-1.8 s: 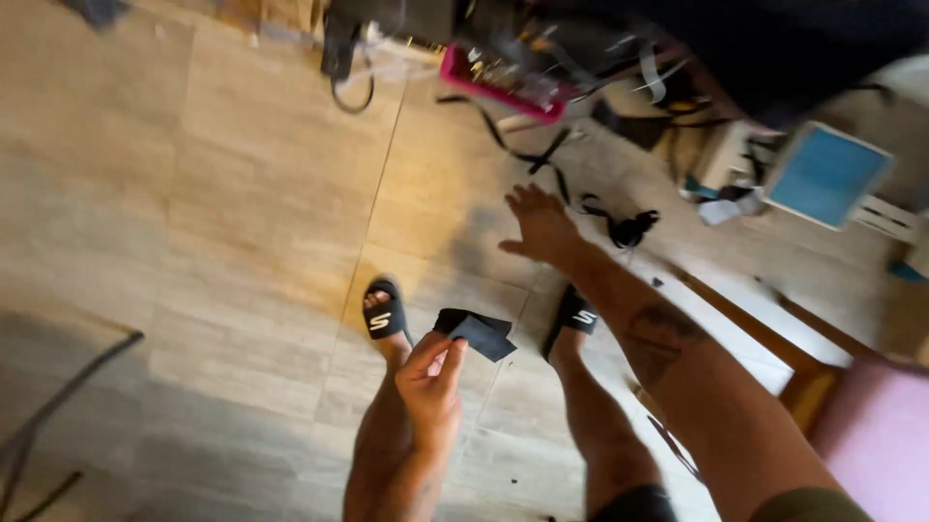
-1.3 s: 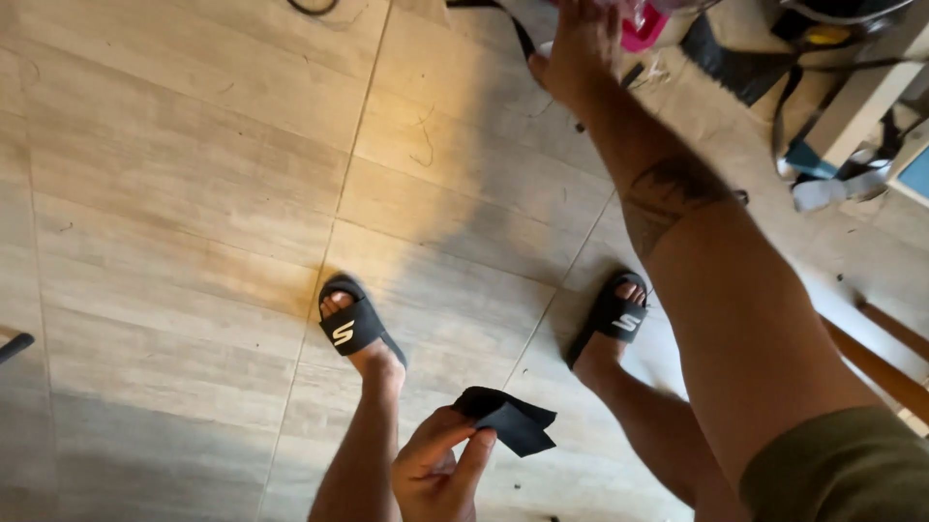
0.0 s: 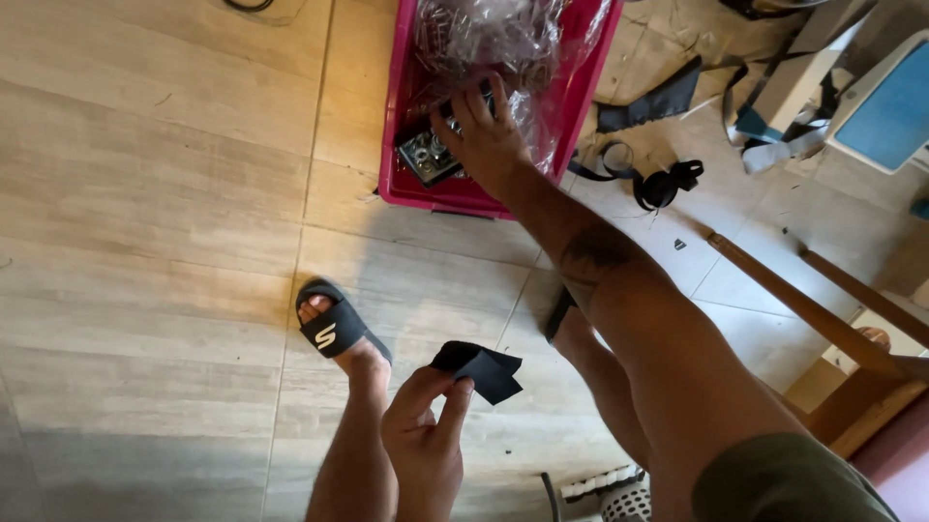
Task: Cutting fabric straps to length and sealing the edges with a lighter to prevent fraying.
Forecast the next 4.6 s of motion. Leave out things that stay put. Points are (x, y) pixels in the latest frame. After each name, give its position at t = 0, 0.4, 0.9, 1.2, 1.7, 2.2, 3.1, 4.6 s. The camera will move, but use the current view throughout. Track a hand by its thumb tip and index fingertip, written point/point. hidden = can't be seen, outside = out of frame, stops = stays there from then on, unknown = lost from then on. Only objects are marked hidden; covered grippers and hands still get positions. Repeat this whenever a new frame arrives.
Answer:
black fabric pieces: (480, 368) (484, 368) (495, 356) (503, 354) (514, 351) (526, 360) (516, 377) (486, 390)
black tray of metal rings: (441, 142) (450, 74) (455, 34) stops
clear plastic bag of metal hardware: (493, 36) (493, 36) (515, 105) (503, 103) (530, 108) (526, 117) (520, 130) (528, 131)
left hand: (468, 385)/(466, 393) (470, 384)/(469, 389) (481, 370)/(480, 380) (490, 367)/(489, 374) (500, 365)/(499, 374) (514, 372)/(515, 379) (502, 390)/(501, 400) (474, 403)/(470, 412)
right hand: (477, 142)/(434, 108) (517, 77)/(421, 41) (512, 92)/(514, 58) (499, 121)/(486, 113) (575, 97)/(589, 82) (610, 101)/(606, 95) (531, 203)/(519, 186) (626, 196)/(630, 178)

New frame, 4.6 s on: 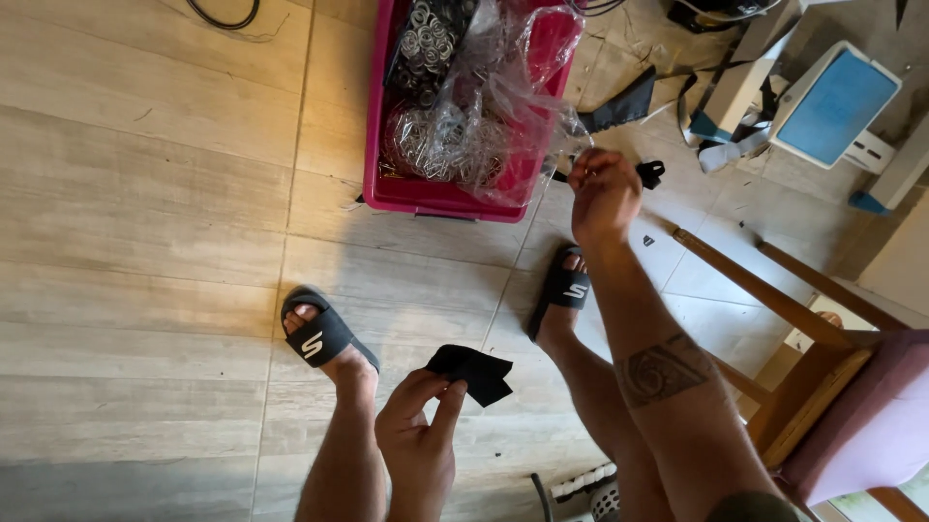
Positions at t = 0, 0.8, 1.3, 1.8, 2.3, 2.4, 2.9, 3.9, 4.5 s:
black fabric pieces: (472, 373) (451, 361) (453, 363) (469, 360) (499, 363) (501, 364) (500, 368) (442, 384) (476, 433)
clear plastic bag of metal hardware: (496, 128) (485, 105) (487, 112) (489, 121) (489, 121) (489, 121) (489, 121) (479, 106) (482, 128)
handful of metal rings: hidden hidden hidden hidden (597, 240) (604, 240) (597, 268) hidden hidden
left hand: (460, 385)/(458, 394) (438, 378)/(436, 385) (442, 376)/(439, 383) (459, 374)/(459, 383) (488, 373)/(492, 375) (489, 374)/(492, 378) (489, 380)/(489, 391) (430, 398)/(430, 411) (470, 439)/(468, 443)
right hand: (590, 187)/(593, 170) (451, 144)/(443, 131) (459, 135)/(455, 128) (479, 144)/(475, 149) (603, 214)/(605, 225) (632, 194)/(620, 222) (578, 210)/(581, 226) (483, 160)/(482, 144) (662, 340)/(657, 353)

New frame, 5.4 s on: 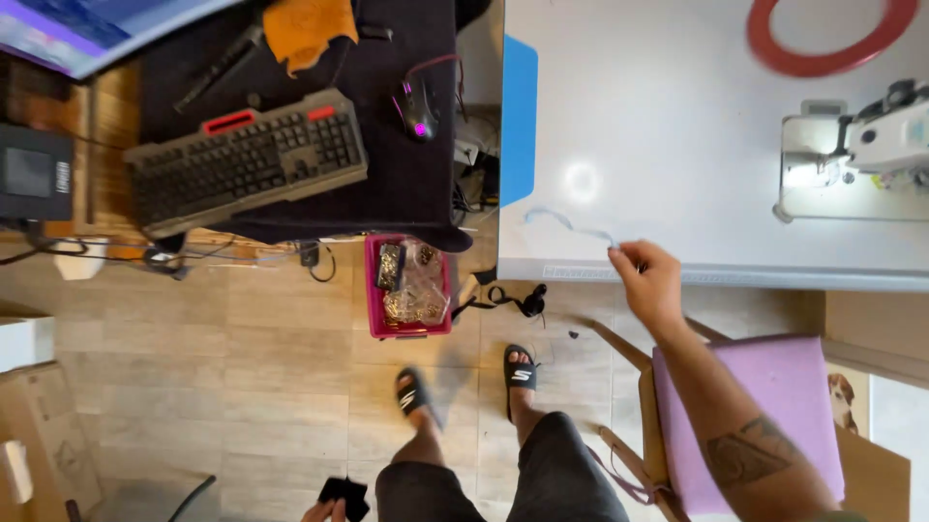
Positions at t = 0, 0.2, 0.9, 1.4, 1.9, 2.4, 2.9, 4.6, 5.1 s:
black fabric pieces: (344, 496) (342, 516) (324, 479) (249, 298) (278, 262) (401, 215) (617, 233) hidden hidden
thin pale blue strip: (570, 226) (584, 293) (447, 249) (319, 70) (325, 86) (325, 86) (325, 86) hidden hidden
left hand: (344, 498)/(338, 501) (336, 514)/(329, 511) (319, 456)/(317, 456) (244, 305)/(243, 301) (271, 267)/(271, 265) (398, 212)/(390, 208) (620, 230)/(618, 222) outside outside
right hand: (611, 255)/(610, 262) (616, 325)/(613, 326) (451, 231)/(456, 227) (356, 87)/(363, 89) (422, 152)/(416, 159) (459, 218)/(461, 218) (578, 428)/(580, 426) outside outside

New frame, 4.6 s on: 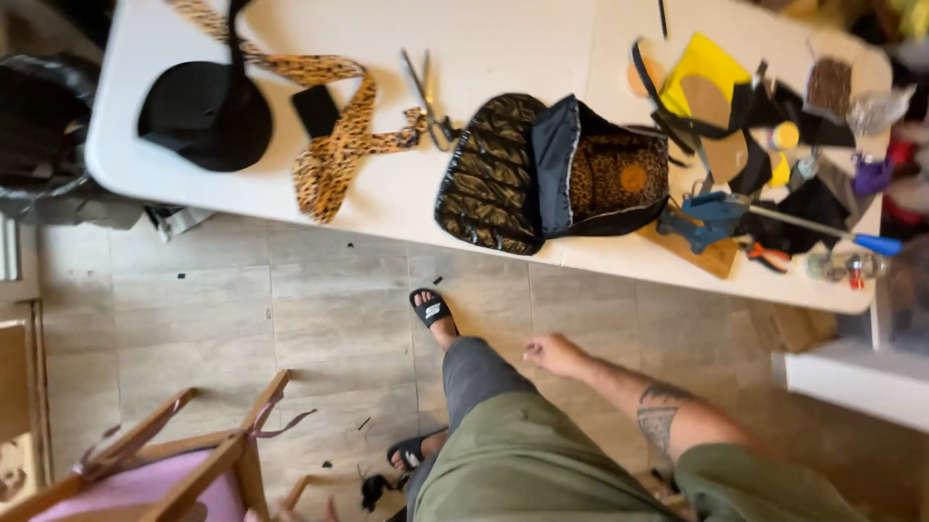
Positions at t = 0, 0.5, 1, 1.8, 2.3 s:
long leopard-print strap: (337, 145) (351, 136) (370, 29) (404, 96) (350, 87)
left hand: (343, 474)/(289, 473) (347, 207)/(306, 200) (349, 73)/(341, 84) (448, 258)/(430, 274) (429, 257)/(397, 227)
right hand: (525, 354)/(525, 345) (580, 342)/(580, 340) (547, 321)/(546, 320) (400, 168)/(382, 168) (403, 180)/(399, 194)

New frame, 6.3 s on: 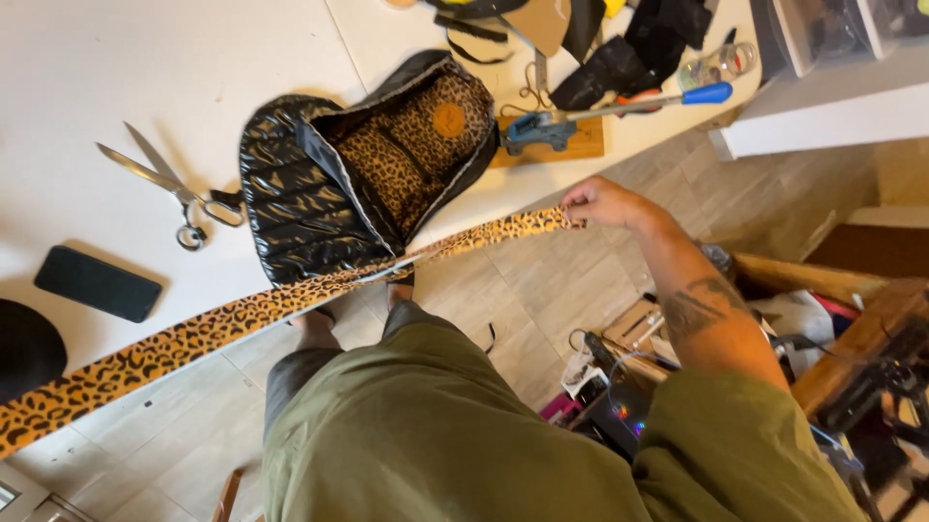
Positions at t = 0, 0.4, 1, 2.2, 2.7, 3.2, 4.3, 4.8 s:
long leopard-print strap: (276, 306) (268, 331) outside outside outside outside outside outside
large metal scissors: (180, 193) (180, 193) (180, 193) (173, 190) (190, 176) (158, 126) (97, 260) (103, 257)
right hand: (566, 216)/(557, 214) (615, 189)/(594, 164) (179, 346)/(193, 344) (178, 238)/(193, 204) (187, 215)/(218, 198) (151, 153)/(163, 145) (126, 330)/(141, 299) (134, 327)/(141, 291)

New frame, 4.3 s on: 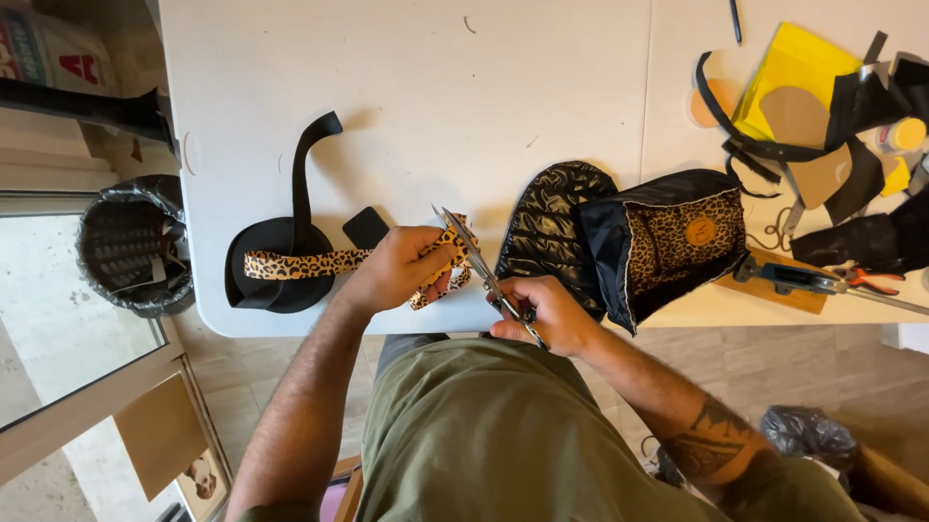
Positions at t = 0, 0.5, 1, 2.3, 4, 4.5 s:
long leopard-print strap: (341, 262) (335, 262) (327, 263) (340, 275) (250, 127) (452, 154)
large metal scissors: (485, 270) (485, 268) (484, 273) (542, 182) (631, 67) (641, 210)
left hand: (447, 253)/(448, 277) (450, 249)/(441, 276) (447, 242)/(430, 273) (474, 278)/(478, 268) unknown
right hand: (488, 329)/(493, 307) (491, 328)/(491, 300) (489, 325)/(490, 309) (485, 251)/(503, 205) (595, 93)/(609, 85) (649, 283)/(619, 254)

